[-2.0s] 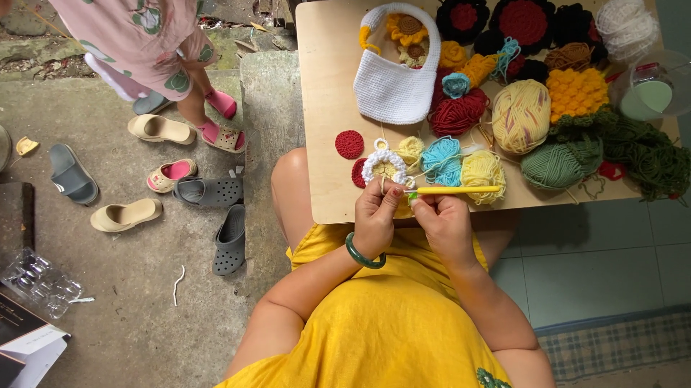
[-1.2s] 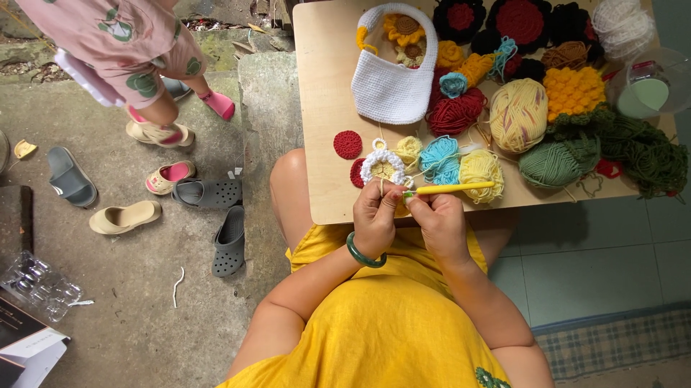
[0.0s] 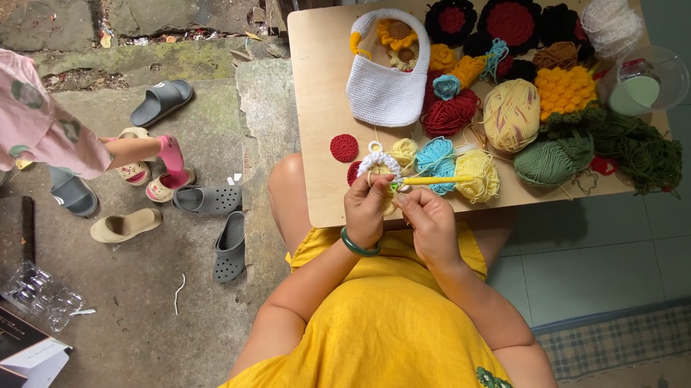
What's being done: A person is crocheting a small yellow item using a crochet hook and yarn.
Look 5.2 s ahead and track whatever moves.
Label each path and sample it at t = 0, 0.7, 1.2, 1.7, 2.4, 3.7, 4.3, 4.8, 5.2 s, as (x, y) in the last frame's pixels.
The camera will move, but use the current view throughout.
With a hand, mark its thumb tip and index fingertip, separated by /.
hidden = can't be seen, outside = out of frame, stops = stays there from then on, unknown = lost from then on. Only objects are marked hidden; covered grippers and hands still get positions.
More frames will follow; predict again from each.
yellow crochet hook: (432, 181) (439, 235) (439, 246) (433, 246) (431, 255) (417, 217) (420, 219) (421, 224) (419, 227)
small pale yellow crochet piece with green marker: (391, 200) (389, 222) (389, 227) (399, 222) (397, 234) (397, 225) (399, 224) (398, 227) (395, 229)
left hand: (377, 180)/(384, 179) (397, 195)/(404, 198) (403, 209)/(408, 208) (400, 209)/(404, 210) (405, 222)/(406, 224) (404, 218)/(392, 156) (401, 214)/(400, 162) (401, 218)/(401, 164) (394, 218)/(404, 170)
right hand: (398, 195)/(399, 206) (409, 204)/(405, 211) (407, 216)/(402, 216) (417, 208)/(414, 208) (417, 215)/(412, 214) (420, 221)/(411, 194) (425, 223)/(412, 201) (426, 229)/(415, 208) (430, 235)/(408, 220)

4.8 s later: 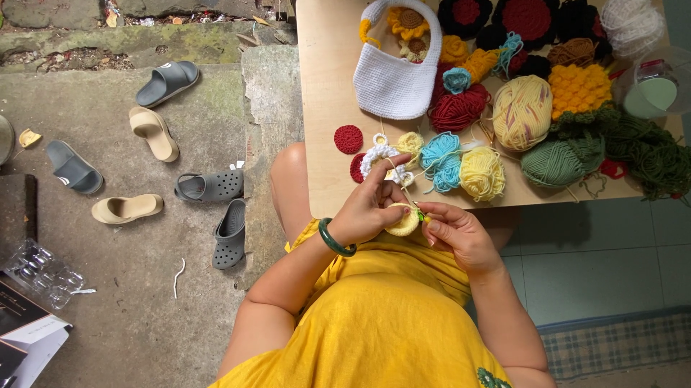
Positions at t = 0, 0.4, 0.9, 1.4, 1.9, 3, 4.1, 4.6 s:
yellow crochet hook: (425, 218) (423, 221) (428, 217) (426, 216) (456, 220) (475, 222) (450, 262) (476, 265)
small pale yellow crochet piece with green marker: (403, 220) (400, 222) (401, 215) (401, 220) (404, 217) (424, 227) (429, 223) (422, 222)
left hand: (406, 211)/(409, 156) (399, 210)/(412, 163) (399, 205)/(404, 157) (405, 204)/(410, 161) (408, 195)/(398, 155) (427, 216)/(420, 162) (429, 219)/(412, 163) (424, 220)/(430, 161)
right hand: (431, 223)/(420, 201) (435, 229)/(413, 214) (428, 224)/(421, 199) (429, 221)/(425, 211) (437, 220)/(439, 201) (463, 223)/(464, 216) (427, 236)/(443, 239) (440, 249)/(449, 243)

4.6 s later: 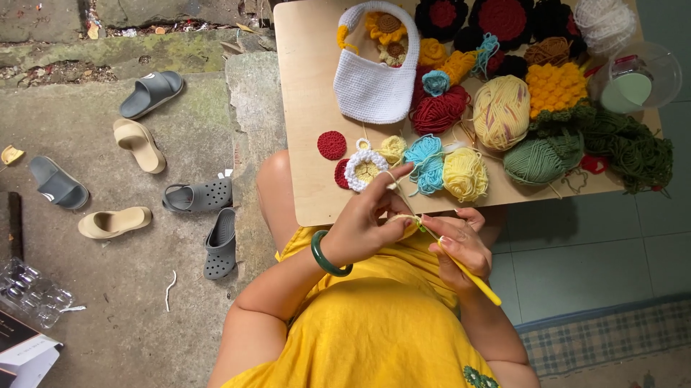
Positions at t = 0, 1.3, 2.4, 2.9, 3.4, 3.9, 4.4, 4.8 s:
yellow crochet hook: (462, 267) (474, 266) (479, 236) (494, 255) (460, 268) (451, 266) (461, 274) (479, 222)
small pale yellow crochet piece with green marker: (407, 226) (405, 225) (421, 237) (413, 241) (415, 233) (427, 226) (410, 225) (411, 228)
left hand: (409, 224)/(413, 165) (420, 228)/(425, 176) (425, 227)/(423, 177) (414, 225)/(415, 181) (413, 218)/(407, 175) (427, 230)/(413, 172) (407, 215)/(424, 170) (409, 217)/(422, 168)
right hand: (426, 252)/(434, 247) (447, 249)/(438, 251) (467, 234)/(459, 229) (455, 249)/(447, 249) (425, 246)/(422, 245) (430, 232)/(428, 237) (427, 251)/(422, 249) (469, 219)/(457, 217)

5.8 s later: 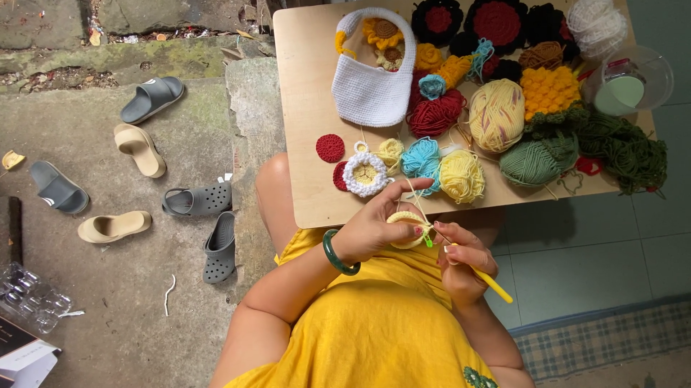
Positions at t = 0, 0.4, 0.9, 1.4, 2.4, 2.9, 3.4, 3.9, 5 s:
yellow crochet hook: (478, 271) (491, 241) (485, 233) (498, 247) (454, 276) (492, 243) (448, 272) (479, 272) (488, 263)
small pale yellow crochet piece with green marker: (407, 228) (410, 229) (422, 237) (414, 244) (420, 242) (420, 232) (416, 229) (404, 230) (404, 232)
left hand: (421, 232)/(428, 181) (421, 235)/(433, 193) (425, 230)/(426, 188) (415, 231)/(426, 192) (422, 230)/(430, 190) (413, 221)/(423, 213) (425, 229)/(435, 187) (420, 228)/(434, 186) (416, 227)/(435, 192)
right hand: (450, 255)/(446, 256) (479, 241)/(467, 235) (473, 230)/(465, 227) (465, 248)/(454, 247) (425, 252)/(428, 252) (476, 240)/(460, 235) (426, 246)/(422, 244) (454, 253)/(444, 256) (464, 255)/(457, 256)

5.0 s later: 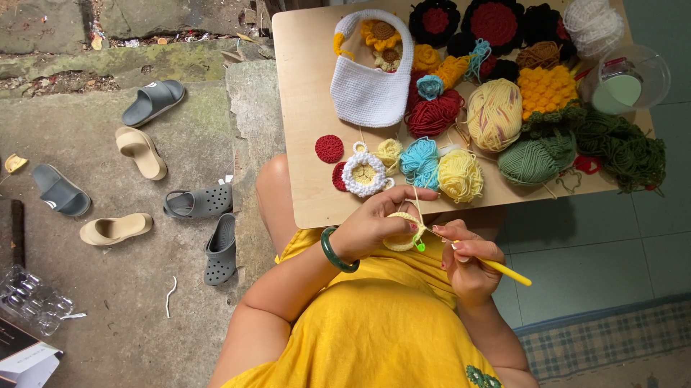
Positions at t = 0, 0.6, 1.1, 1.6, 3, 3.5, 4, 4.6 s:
yellow crochet hook: (487, 262) (490, 253) (488, 248) (495, 245) (482, 237) (486, 234) (479, 265) (459, 268)
small pale yellow crochet piece with green marker: (403, 232) (406, 231) (411, 235) (410, 239) (416, 235) (414, 244) (414, 240) (418, 235)
left hand: (415, 227)/(434, 191) (420, 228)/(434, 188) (424, 234)/(435, 188) (419, 240)/(436, 189) (423, 229)/(422, 179) (414, 229)/(421, 181) (408, 224)/(413, 177) (410, 218)/(411, 176)
right hand: (463, 254)/(456, 255) (466, 247)/(462, 245) (472, 246)/(466, 243) (476, 247)/(469, 241) (465, 233)/(458, 230) (467, 236)/(459, 236) (450, 250)/(437, 252) (437, 241)/(426, 246)

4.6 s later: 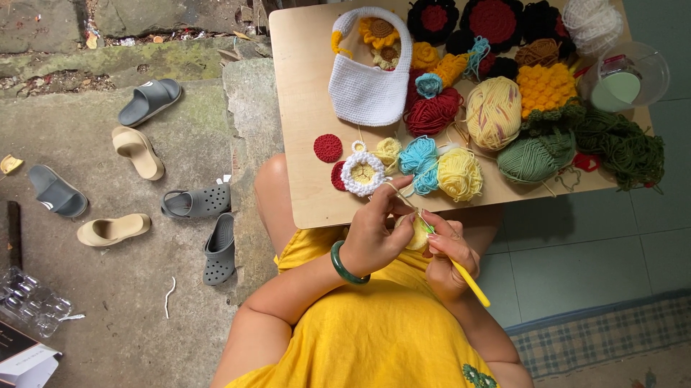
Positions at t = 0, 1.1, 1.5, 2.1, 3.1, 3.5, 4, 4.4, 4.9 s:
yellow crochet hook: (459, 267) (482, 258) (445, 269) (473, 271) (482, 235) (494, 247) (450, 275) (467, 272) (470, 270)
left hand: (409, 216)/(409, 174) (408, 220)/(422, 207) (420, 226)/(428, 176) (423, 228)/(431, 184) (422, 226)/(424, 187) (412, 227)/(421, 192) (410, 214)/(412, 175) (415, 227)/(424, 184) (410, 224)/(442, 193)
right hand: (436, 240)/(425, 245) (456, 244)/(439, 235) (420, 245)/(416, 240) (449, 250)/(442, 256) (470, 231)/(457, 226) (465, 247)/(451, 242) (421, 242)/(421, 242) (432, 256)/(430, 251) (432, 244)/(425, 246)

